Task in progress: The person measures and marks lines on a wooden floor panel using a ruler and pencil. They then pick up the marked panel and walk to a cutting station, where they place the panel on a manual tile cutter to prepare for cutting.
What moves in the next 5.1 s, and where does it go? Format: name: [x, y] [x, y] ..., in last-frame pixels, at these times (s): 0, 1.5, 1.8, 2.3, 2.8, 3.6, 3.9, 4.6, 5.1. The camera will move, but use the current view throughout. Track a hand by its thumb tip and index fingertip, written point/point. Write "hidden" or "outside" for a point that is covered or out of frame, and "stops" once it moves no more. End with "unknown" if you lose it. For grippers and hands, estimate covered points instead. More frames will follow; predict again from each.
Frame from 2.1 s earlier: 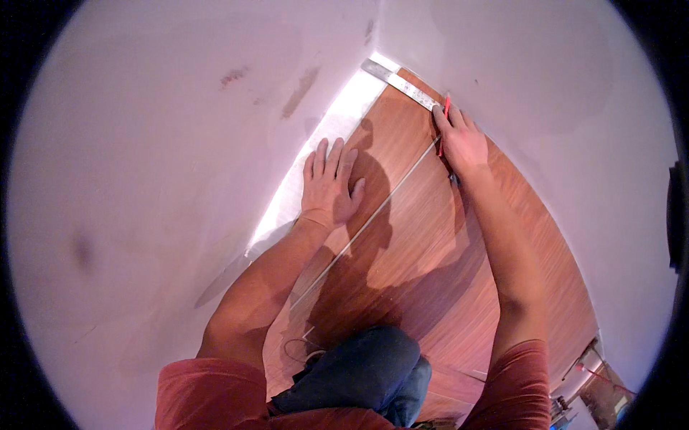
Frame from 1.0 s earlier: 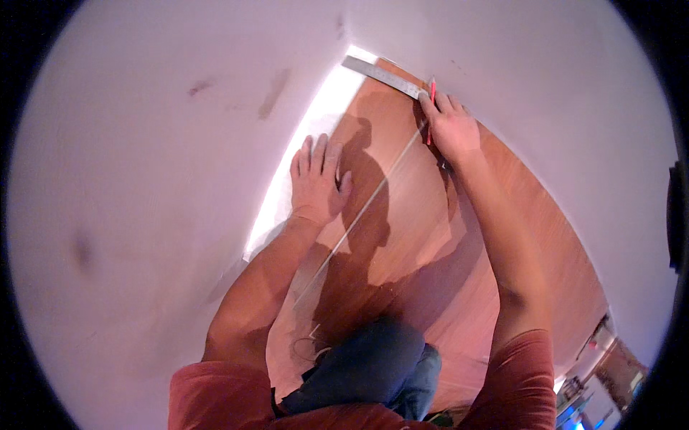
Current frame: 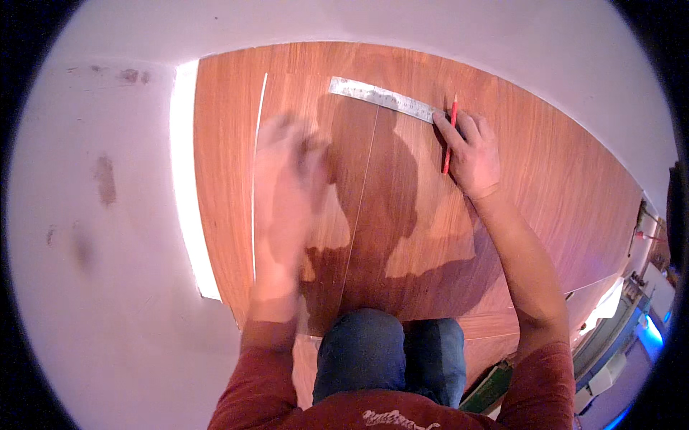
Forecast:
metal try square ruler: [415, 107] [415, 113] [416, 113] [416, 113] [420, 112] [421, 111] [414, 109] [429, 119] [432, 118]
red pencil: [450, 134] [454, 132] [456, 132] [454, 132] [454, 131] [455, 130] [431, 105] [340, 53] [339, 54]
left hand: [317, 155]/[304, 121] [367, 139]/[368, 105] [371, 140]/[369, 103] [373, 139]/[370, 103] [374, 139]/[371, 103] [372, 139]/[371, 102] [372, 138]/[369, 107] [375, 139]/[368, 108] [378, 141]/[371, 110]
right hand: [453, 138]/[440, 115] [454, 138]/[442, 116] [454, 138]/[442, 115] [452, 137]/[442, 114] [448, 133]/[442, 113] [450, 132]/[442, 111] [401, 106]/[394, 93] [322, 73]/[335, 70] [320, 73]/[328, 72]

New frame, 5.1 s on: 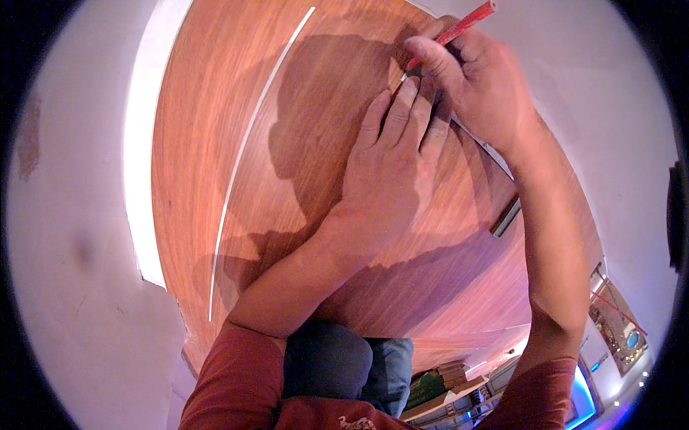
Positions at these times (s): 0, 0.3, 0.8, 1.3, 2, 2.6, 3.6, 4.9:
metal try square ruler: [484, 147] [471, 124] [479, 299] stops
red pencil: [452, 33] [522, 100] [431, 292] [433, 278] [343, 377] [347, 370] hidden [397, 413]
short wooden floor panel: [305, 177] [305, 177] [305, 177] [305, 177] [236, 178] [250, 218] [359, 375] [387, 394]
long wooden floor panel: hidden hidden hidden [395, 353] [395, 353] [395, 353] [395, 353] [431, 345]
left hand: [433, 156]/[437, 114] [433, 150]/[436, 109] [440, 141]/[438, 102] [257, 230]/[217, 205] [202, 205]/[181, 177] [207, 284]/[209, 269] [249, 404]/[253, 376] [368, 321]/[365, 302]
right hand: [417, 41]/[415, 44] [487, 79]/[479, 68] [422, 282]/[431, 272] [424, 275]/[437, 262] [339, 374]/[342, 369] [345, 368]/[351, 363] [367, 394]/[367, 379] [390, 410]/[396, 409]

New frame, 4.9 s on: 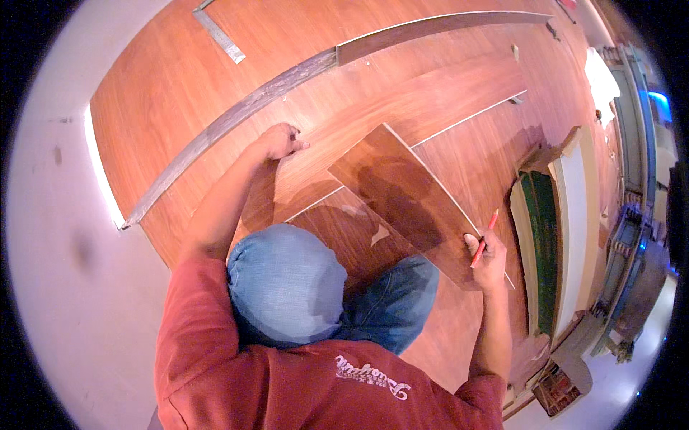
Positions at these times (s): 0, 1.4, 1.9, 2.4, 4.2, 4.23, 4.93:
red pencil: [484, 239] hidden hidden hidden [350, 143] [348, 145] hidden
short wooden floor panel: [415, 204] [281, 149] stops
long wooden floor panel: [393, 107] [351, 108] [412, 114] [517, 138] [271, 205] [270, 205] [315, 187]
left hand: [306, 146]/[295, 137] [219, 159]/[179, 164] [160, 336]/[162, 309] [139, 255]/[140, 245] [195, 232]/[190, 230] [195, 231]/[191, 229] [190, 230]/[185, 223]
right hand: [467, 239]/[476, 233] [487, 92]/[462, 69] unknown

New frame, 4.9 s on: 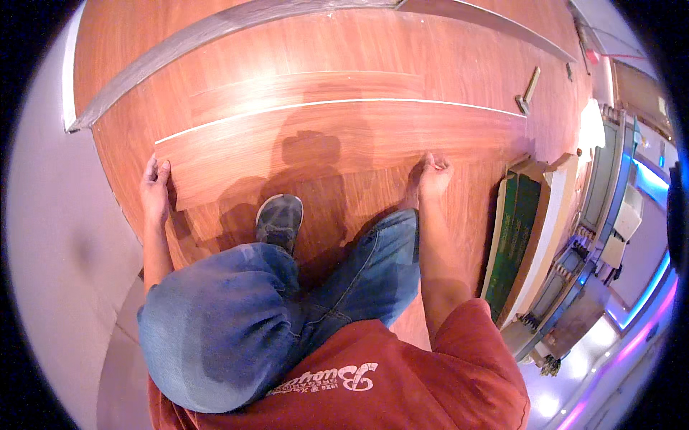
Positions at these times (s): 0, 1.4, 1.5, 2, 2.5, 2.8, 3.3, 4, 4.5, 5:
long wooden floor panel: [347, 137] [346, 135] [346, 135] [329, 142] [324, 144] [325, 143] [326, 142] [332, 142] [342, 140] [341, 140]
right hand: [429, 154]/[437, 157] [431, 155]/[430, 165] stops

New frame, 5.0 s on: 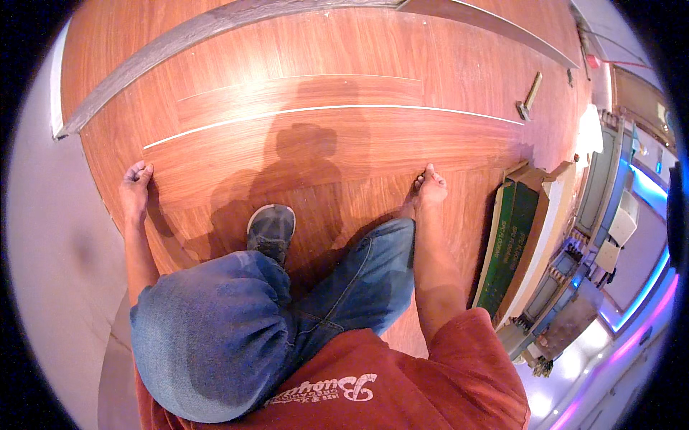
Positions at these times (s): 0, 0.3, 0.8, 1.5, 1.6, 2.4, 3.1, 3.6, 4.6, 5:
long wooden floor panel: [337, 144] [339, 144] [318, 146] [321, 145] [322, 146] [339, 142] stops
right hand: [430, 165]/[431, 175] [431, 164]/[432, 175] [435, 164]/[433, 176] [433, 165]/[432, 176] [434, 166]/[431, 177] [443, 167]/[444, 174] [463, 84]/[461, 79] [452, 89]/[451, 84] [456, 89]/[457, 89] [455, 91]/[454, 90]

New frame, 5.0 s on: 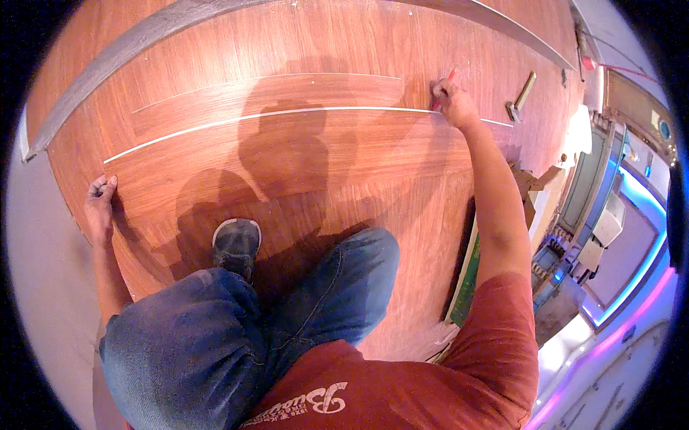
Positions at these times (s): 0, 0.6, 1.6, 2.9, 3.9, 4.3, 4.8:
red pencil: [444, 90] [448, 145] [246, 126] [253, 113] [410, 108] [476, 129] [358, 214]
long wooden floor panel: [314, 148] [314, 148] [314, 148] [314, 148] [314, 148] [314, 148] [299, 130]
left hand: [112, 177]/[108, 178] [120, 177]/[113, 177] [169, 177]/[152, 160] [217, 193]/[205, 157] [209, 196]/[198, 159] [201, 195]/[192, 160] [98, 175]/[106, 179]
right hand: [440, 90]/[440, 88] [446, 135]/[448, 129] [237, 126]/[241, 126] [240, 116]/[245, 114] [396, 106]/[399, 106] [472, 126]/[463, 130] [383, 184]/[367, 181]

